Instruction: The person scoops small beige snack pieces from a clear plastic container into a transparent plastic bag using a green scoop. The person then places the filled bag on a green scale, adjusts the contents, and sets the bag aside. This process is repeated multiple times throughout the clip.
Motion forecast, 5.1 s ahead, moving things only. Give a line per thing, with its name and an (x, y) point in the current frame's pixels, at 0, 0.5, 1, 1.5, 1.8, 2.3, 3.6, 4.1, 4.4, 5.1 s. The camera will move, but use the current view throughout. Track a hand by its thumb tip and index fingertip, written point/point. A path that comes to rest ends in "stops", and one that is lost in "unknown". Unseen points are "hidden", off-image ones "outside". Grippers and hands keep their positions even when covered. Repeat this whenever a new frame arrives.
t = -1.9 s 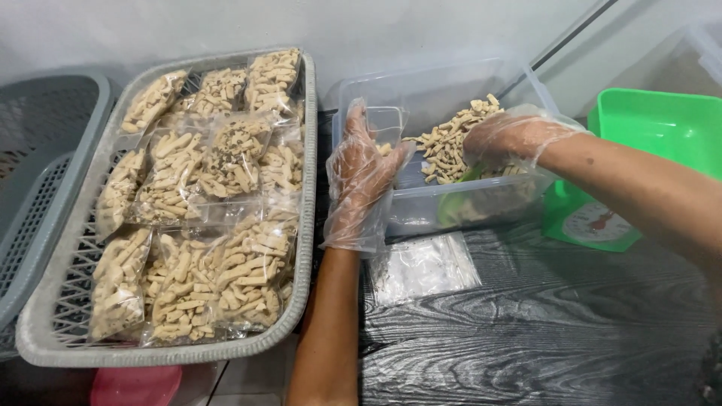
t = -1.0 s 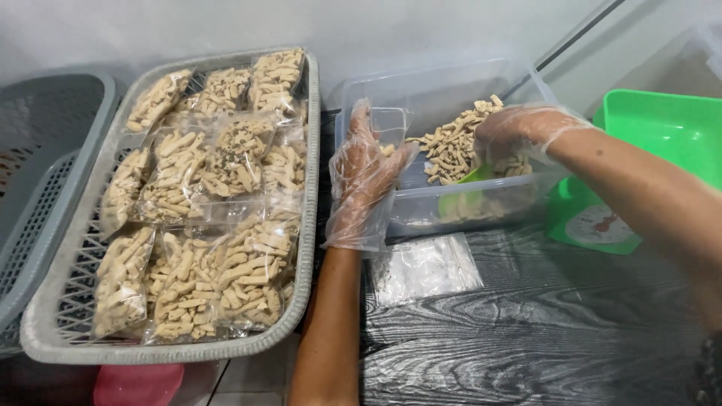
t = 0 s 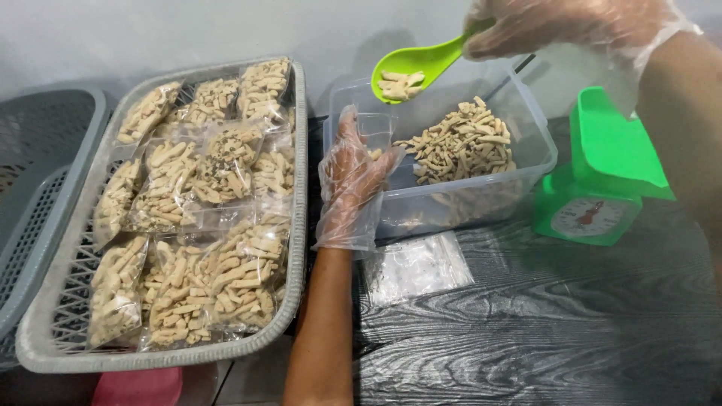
green plastic scoop: (427, 132) (379, 88) (412, 156) (450, 190) (456, 194) (466, 181) (398, 82) (403, 74) (433, 171) (438, 199)
left hand: (400, 147)/(349, 106) (399, 146)/(346, 106) (399, 147)/(355, 110) (401, 145)/(357, 110) (400, 147)/(356, 111) (398, 148)/(360, 112) (399, 149)/(349, 108) (400, 146)/(346, 106) (399, 144)/(353, 110) (409, 146)/(364, 109)

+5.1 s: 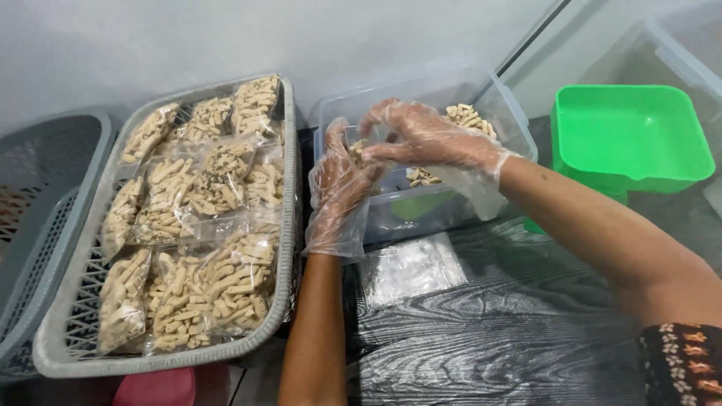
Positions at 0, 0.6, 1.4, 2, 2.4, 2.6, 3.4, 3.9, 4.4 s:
clear plastic bag of beige snacks: (362, 153) (376, 152) (386, 132) (392, 121) (410, 124) (469, 116) (631, 122) (636, 152) (630, 142)
left hand: (394, 154)/(352, 121) (410, 169)/(379, 129) (400, 147)/(353, 102) (408, 168)/(393, 120) (419, 166)/(411, 125) (469, 151)/(462, 120) (580, 129)/(596, 127) (589, 155)/(613, 143) (549, 186)/(551, 154)
right hand: (366, 156)/(363, 131) (390, 120)/(387, 116) (404, 93)/(403, 100) (408, 61)/(411, 67) (435, 82)/(436, 64) (501, 68)/(514, 56) (699, 166)/(716, 161) (693, 156)/(701, 164) (690, 205)/(704, 183)

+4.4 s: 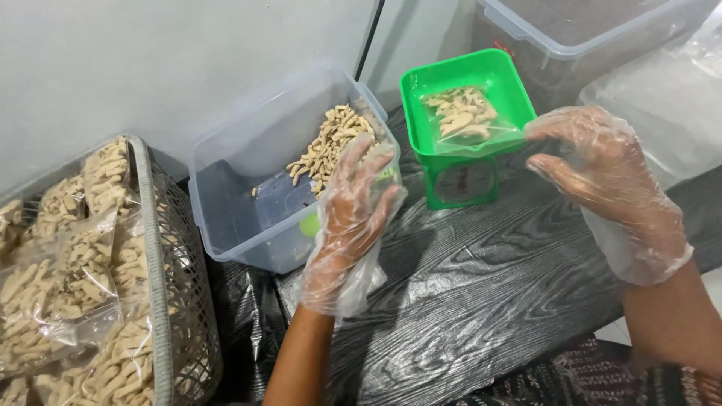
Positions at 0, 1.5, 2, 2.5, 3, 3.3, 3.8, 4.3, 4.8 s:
clear plastic bag of beige snacks: (464, 114) (437, 152) (361, 289) (364, 296) (366, 296) (366, 291) (365, 292) (366, 295) (371, 295)
left hand: (397, 182)/(388, 151) (322, 258)/(312, 233) (336, 267)/(345, 249) (348, 262)/(348, 250) (347, 261)/(351, 250) (333, 263)/(352, 255) (333, 260)/(345, 259) (331, 261)/(342, 260) (341, 265)/(350, 264)
right hand: (528, 158)/(530, 136) (494, 105)/(517, 109) (352, 241)/(355, 238) (358, 246)/(365, 255) (363, 252)/(368, 258) (363, 248)/(370, 254) (362, 251)/(369, 256) stops

